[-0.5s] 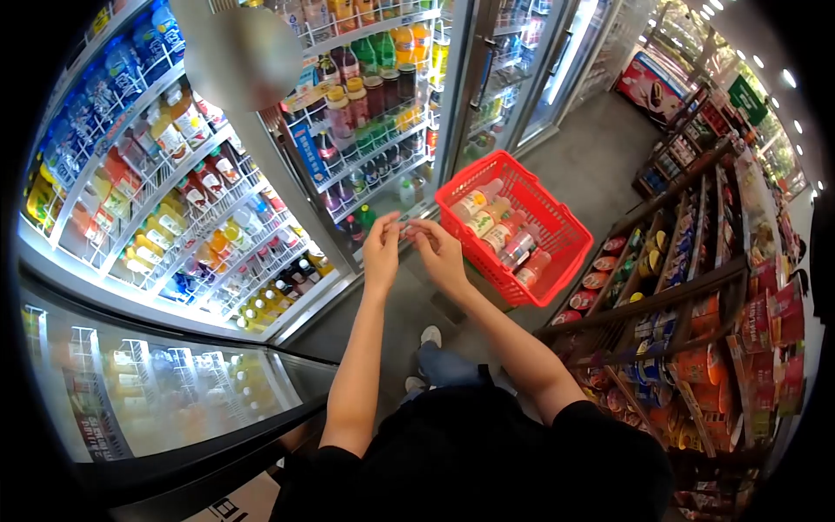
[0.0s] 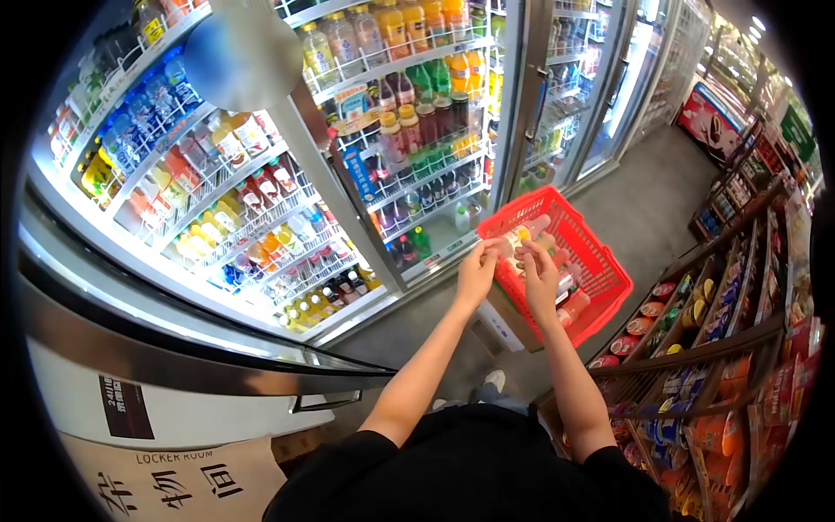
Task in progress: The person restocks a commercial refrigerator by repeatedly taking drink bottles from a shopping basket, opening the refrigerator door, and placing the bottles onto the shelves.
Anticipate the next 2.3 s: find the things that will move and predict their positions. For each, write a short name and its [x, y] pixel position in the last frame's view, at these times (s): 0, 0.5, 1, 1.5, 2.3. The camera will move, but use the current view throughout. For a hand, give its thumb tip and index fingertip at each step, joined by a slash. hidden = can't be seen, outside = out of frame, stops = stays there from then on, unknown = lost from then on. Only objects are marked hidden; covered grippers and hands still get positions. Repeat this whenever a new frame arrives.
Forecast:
left hand: [492, 249]/[497, 242] [561, 237]/[563, 233] [560, 264]/[561, 260] [553, 273]/[556, 277] [545, 282]/[547, 279]
right hand: [521, 253]/[518, 241] [602, 243]/[599, 234] [593, 260]/[592, 256] [563, 271]/[574, 274] [558, 275]/[572, 276]

